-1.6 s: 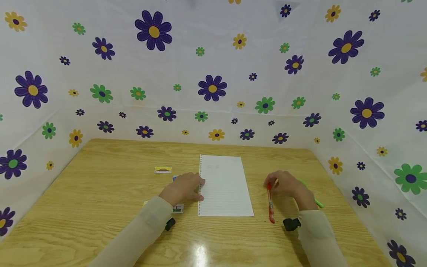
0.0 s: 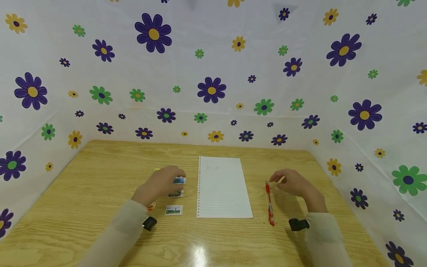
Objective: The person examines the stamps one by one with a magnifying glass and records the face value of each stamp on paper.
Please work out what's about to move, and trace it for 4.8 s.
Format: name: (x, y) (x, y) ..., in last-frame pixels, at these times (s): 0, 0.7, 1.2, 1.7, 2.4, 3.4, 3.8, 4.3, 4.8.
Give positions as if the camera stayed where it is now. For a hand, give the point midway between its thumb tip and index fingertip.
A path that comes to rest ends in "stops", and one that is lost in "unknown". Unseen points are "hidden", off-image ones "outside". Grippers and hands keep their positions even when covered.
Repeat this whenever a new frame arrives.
green magnifying glass: (307, 194) (307, 194) (307, 194) (305, 195) (305, 194) (300, 192) (289, 185) (262, 182) (242, 183)
left hand: (186, 182) (177, 190) stops
right hand: (273, 183) (286, 185) (293, 185) (299, 187) (305, 192) (301, 191) (287, 184) (262, 180) (244, 181)

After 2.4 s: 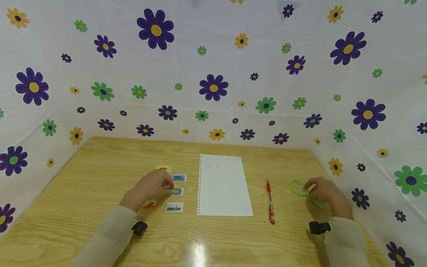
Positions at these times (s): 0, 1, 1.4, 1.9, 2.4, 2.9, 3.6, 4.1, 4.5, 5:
green magnifying glass: (306, 194) (302, 192) (290, 185) (263, 181) (243, 182) (228, 182) (211, 185) (203, 187) (199, 190) (198, 191)
right hand: (306, 191) (302, 190) (289, 183) (263, 179) (245, 179) (230, 180) (213, 184) (205, 186) (202, 188) (200, 189)

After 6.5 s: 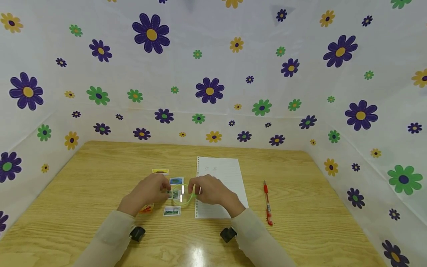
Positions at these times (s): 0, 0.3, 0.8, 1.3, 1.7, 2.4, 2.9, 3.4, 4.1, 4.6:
green magnifying glass: (193, 194) (192, 194) (216, 185) (248, 179) (265, 181) (281, 183) (290, 185) (296, 188) (299, 189) (300, 189)
right hand: (195, 193) (195, 193) (216, 184) (250, 179) (266, 180) (280, 183) (290, 185) (297, 186) stops

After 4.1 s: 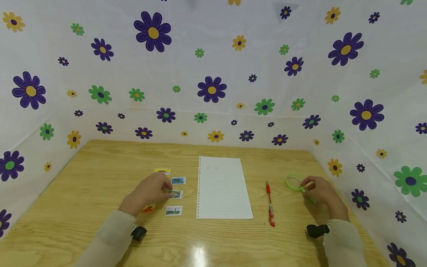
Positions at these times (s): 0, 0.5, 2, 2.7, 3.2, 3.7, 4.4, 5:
red pen: (270, 204) (270, 204) (270, 204) (270, 204) (271, 204) (270, 205) (266, 204) (258, 183)
left hand: (174, 192) (174, 191) (174, 192) (200, 186) (205, 188) stops
right hand: (301, 188) (302, 189) (295, 182) (275, 184) (268, 189) (267, 190) (265, 190) (261, 180)

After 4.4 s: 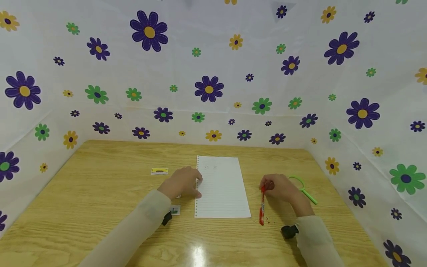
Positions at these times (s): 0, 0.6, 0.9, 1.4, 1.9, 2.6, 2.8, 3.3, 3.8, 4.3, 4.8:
red pen: (263, 203) (255, 182) (256, 165) (252, 158) (248, 159) (240, 158) stops
right hand: (262, 189) (258, 179) (251, 173) (241, 166) (234, 162) (227, 162) stops

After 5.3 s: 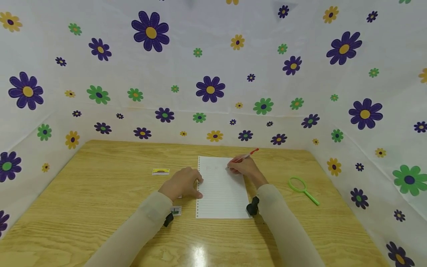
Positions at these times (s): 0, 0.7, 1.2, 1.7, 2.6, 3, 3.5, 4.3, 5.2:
red pen: (243, 158) (242, 158) (245, 157) (245, 157) (242, 158) (244, 167) (254, 180) (274, 192) (277, 200)
right hand: (229, 163) (230, 164) (231, 163) (231, 164) (228, 162) (235, 164) (250, 169) (268, 176) (270, 186)

